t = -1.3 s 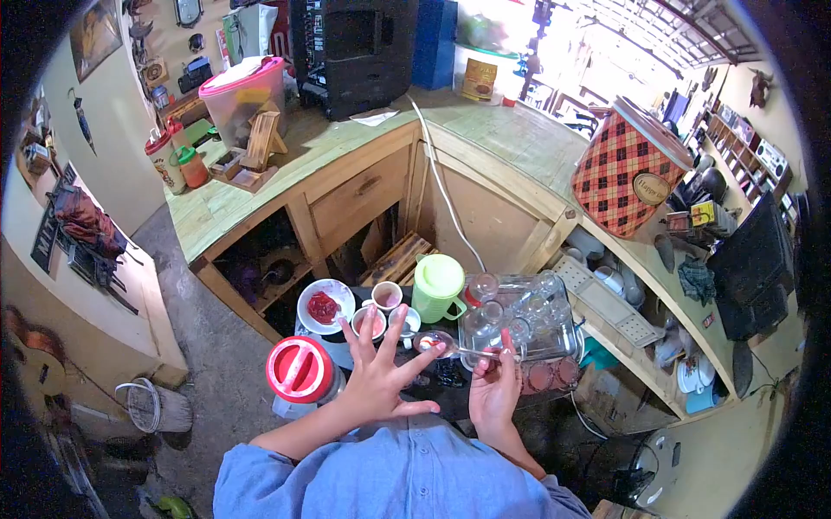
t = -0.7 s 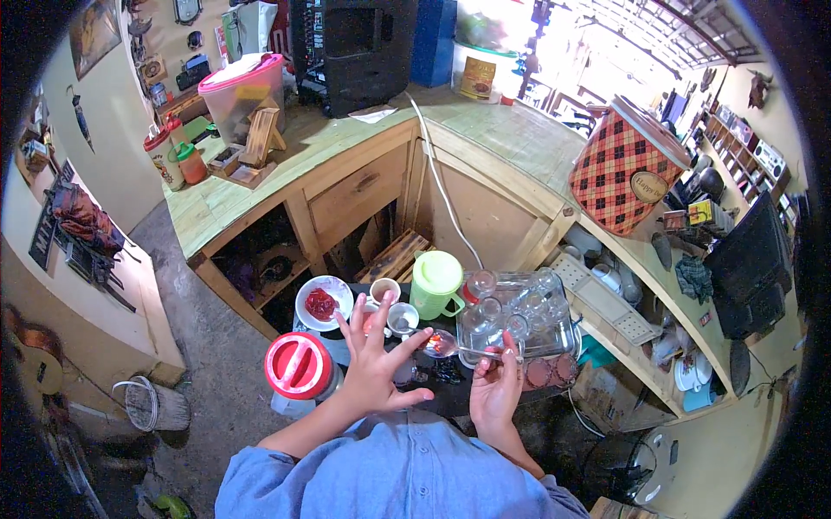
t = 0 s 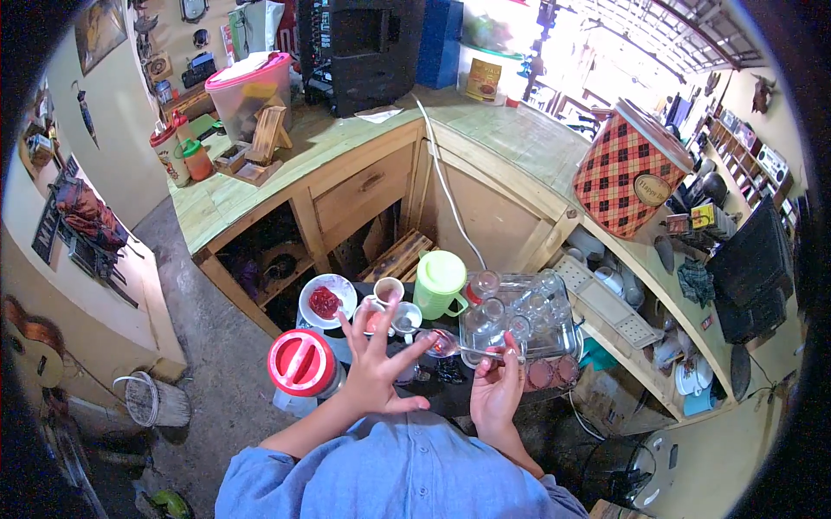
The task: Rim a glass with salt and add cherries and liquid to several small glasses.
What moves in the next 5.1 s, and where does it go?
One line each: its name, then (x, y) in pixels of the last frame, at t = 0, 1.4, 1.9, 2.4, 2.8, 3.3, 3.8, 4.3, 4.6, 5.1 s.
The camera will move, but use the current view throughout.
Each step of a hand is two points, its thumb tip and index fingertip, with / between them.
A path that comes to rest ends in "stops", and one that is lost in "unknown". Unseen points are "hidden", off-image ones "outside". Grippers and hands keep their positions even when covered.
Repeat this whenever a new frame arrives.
metal spoon: (465, 349) (457, 346) (467, 348) (468, 350) (466, 350) (462, 351) (463, 344) (458, 344) (460, 344) (447, 347)
left hand: (435, 401)/(428, 337) (442, 410)/(443, 345) (438, 395)/(425, 331) (438, 397)/(421, 335) (435, 392)/(418, 327) (429, 372)/(417, 317) (445, 399)/(443, 355) (441, 390)/(436, 350) (440, 397)/(440, 354) (431, 416)/(437, 367)
right hand: (513, 351)/(508, 335) (507, 349)/(500, 332) (515, 352)/(508, 335) (514, 355)/(509, 338) (512, 356)/(506, 340) (508, 357)/(501, 340) (508, 345)/(504, 332) (498, 346)/(491, 336) (491, 336)/(483, 329) (471, 338)/(461, 332)

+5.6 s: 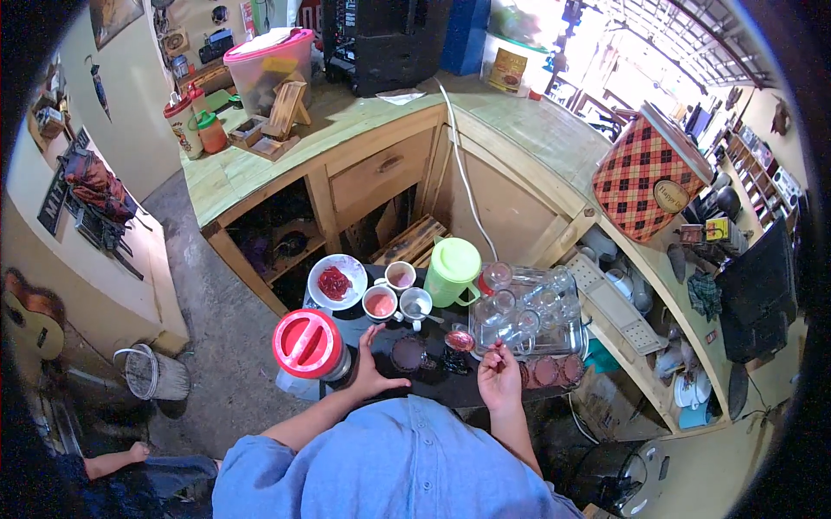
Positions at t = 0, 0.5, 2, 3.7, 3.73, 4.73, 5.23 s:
metal spoon: (475, 354) (479, 355) (485, 363) (456, 353) (456, 353) (466, 359) (476, 380)
patterned glass mug: (408, 354) (410, 353) (421, 349) (425, 353) (425, 353) (435, 368) (432, 346)
left hand: (410, 383)/(373, 326) (417, 373)/(390, 323) (415, 362)/(332, 265) (414, 367)/(336, 262) (414, 366)/(336, 262) (404, 381)/(344, 264) (410, 358)/(329, 254)
right hand: (504, 346)/(500, 342) (509, 355)/(503, 354) (504, 382)/(504, 378) (462, 397)/(462, 397) (461, 398)/(461, 398) (499, 400)/(499, 397) (493, 432)/(502, 429)

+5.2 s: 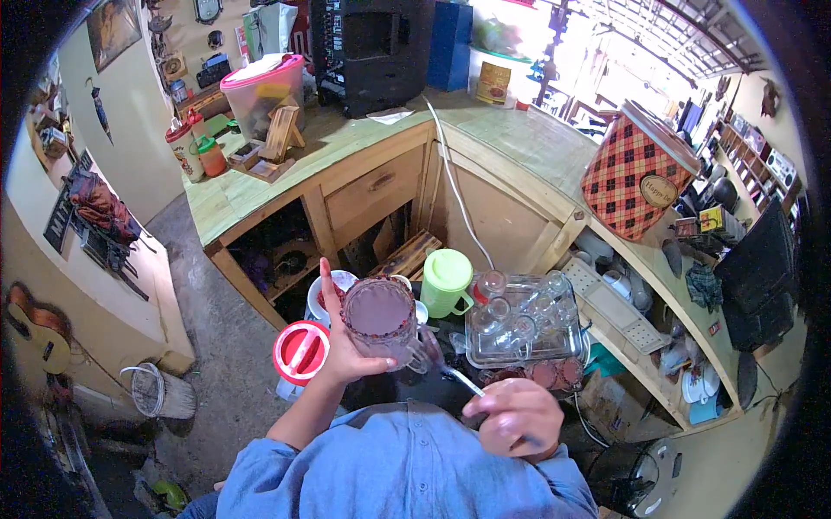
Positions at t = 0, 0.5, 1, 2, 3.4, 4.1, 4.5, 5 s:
metal spoon: (454, 374) (428, 352) (467, 329) (478, 329) (422, 348) (404, 363) (411, 359) (439, 379)
patterned glass mug: (382, 320) (380, 304) stops
left hand: (397, 359)/(320, 265) (410, 338)/(307, 262) (402, 330)/(300, 264) (406, 329)/(302, 265) (409, 322)/(304, 271) stops
right hand: (475, 425)/(482, 420) (415, 397)/(421, 386) (513, 374)/(511, 356) (541, 347)/(530, 336) (408, 404)/(414, 381) (383, 423)/(379, 406) (387, 415)/(381, 396) (445, 435)/(445, 421)

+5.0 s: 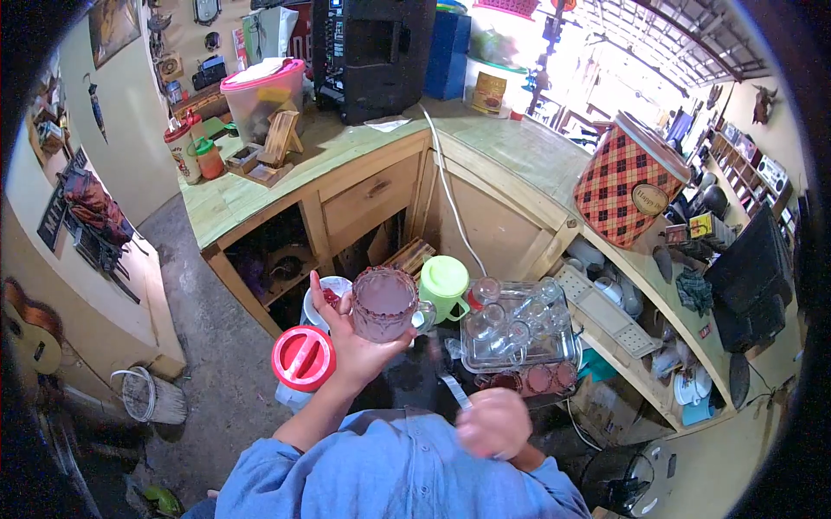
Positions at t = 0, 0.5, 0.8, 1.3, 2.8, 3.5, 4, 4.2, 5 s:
metal spoon: (449, 380) (462, 340) hidden hidden (485, 327) (467, 339) (456, 368) (465, 353) (491, 342)
patterned glass mug: (384, 306) (413, 307) (424, 298) (453, 299) (416, 293) (409, 297) (412, 293) (419, 292) (440, 289)
left hand: (417, 330)/(318, 274) (445, 343)/(347, 263) (456, 336)/(364, 253) (458, 347)/(410, 251) (452, 337)/(367, 248) (444, 344)/(360, 248) (449, 336)/(364, 247) (452, 334)/(369, 248) (468, 328)/(394, 257)
right hand: (455, 436)/(456, 421) (460, 333)/(461, 318) (469, 319)/(471, 304) (491, 290)/(486, 279) (507, 373)/(518, 367) (439, 413)/(446, 409) (437, 421)/(443, 425) (438, 410)/(448, 418) (483, 381)/(490, 383)

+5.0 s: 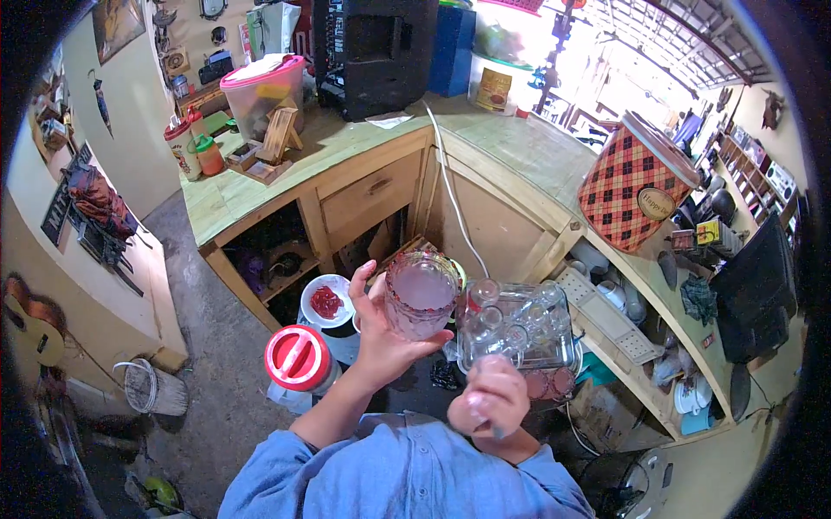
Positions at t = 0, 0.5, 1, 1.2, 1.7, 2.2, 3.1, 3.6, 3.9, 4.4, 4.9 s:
metal spoon: (467, 353) (539, 308) (482, 357) (491, 357) (475, 357) (508, 334) (443, 336) (458, 365) (459, 377) (461, 377) (488, 388)
patterned glass mug: (421, 296) (446, 289) (477, 301) (489, 304) (462, 296) (409, 291) (398, 289) (422, 301) (434, 303) (441, 303) (429, 301)
left hand: (451, 336)/(374, 263) (482, 331)/(393, 262) (490, 337)/(433, 282) (500, 350)/(440, 280) (484, 348)/(408, 257) (435, 343)/(352, 247) (425, 340)/(342, 250) (452, 346)/(366, 269) (462, 344)/(378, 273) (470, 345)/(386, 276) (462, 340)/(378, 274)
right hand: (459, 393)/(465, 396) (530, 389)/(540, 367) (446, 361)/(494, 329) (454, 356)/(502, 328) (440, 367)/(486, 330) (565, 437)/(530, 397) (426, 457)/(434, 396) (398, 457)/(423, 409) (397, 463)/(419, 423) (388, 471)/(413, 426) (472, 484)/(471, 445)

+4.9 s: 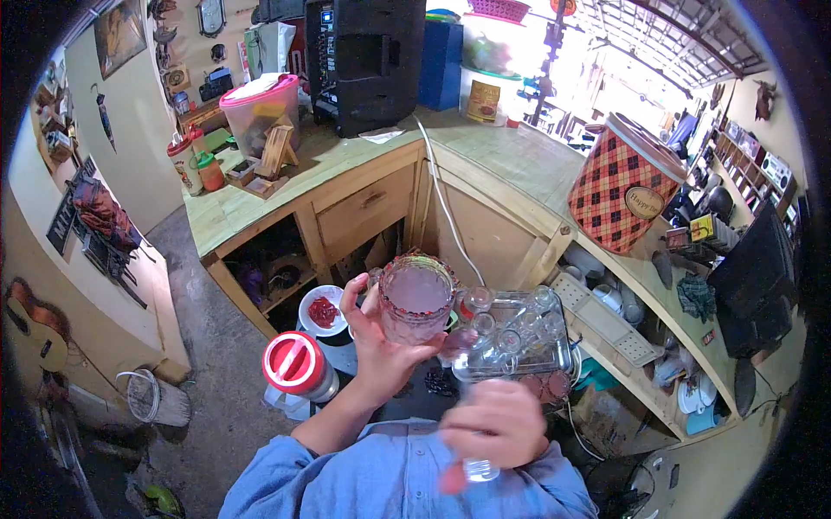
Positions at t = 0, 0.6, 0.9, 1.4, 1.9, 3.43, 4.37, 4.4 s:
metal spoon: (465, 379) (492, 335) (470, 338) (491, 329) (505, 331) (483, 330) stops
patterned glass mug: (415, 300) (413, 299) (417, 302) (424, 305) (419, 309) (426, 330) (432, 337) (432, 337)
left hand: (448, 338)/(367, 275) (444, 339)/(362, 272) (446, 343)/(363, 273) (450, 345)/(374, 275) (450, 348)/(370, 279) (448, 370)/(379, 290) (453, 386)/(384, 291) (453, 387)/(385, 292)
right hand: (449, 474)/(448, 434) (585, 344)/(548, 339) (577, 336)/(536, 337) (579, 319)/(545, 320) (590, 329)/(556, 331) (555, 280)/(532, 290) (520, 254)/(504, 272) (517, 254)/(502, 272)

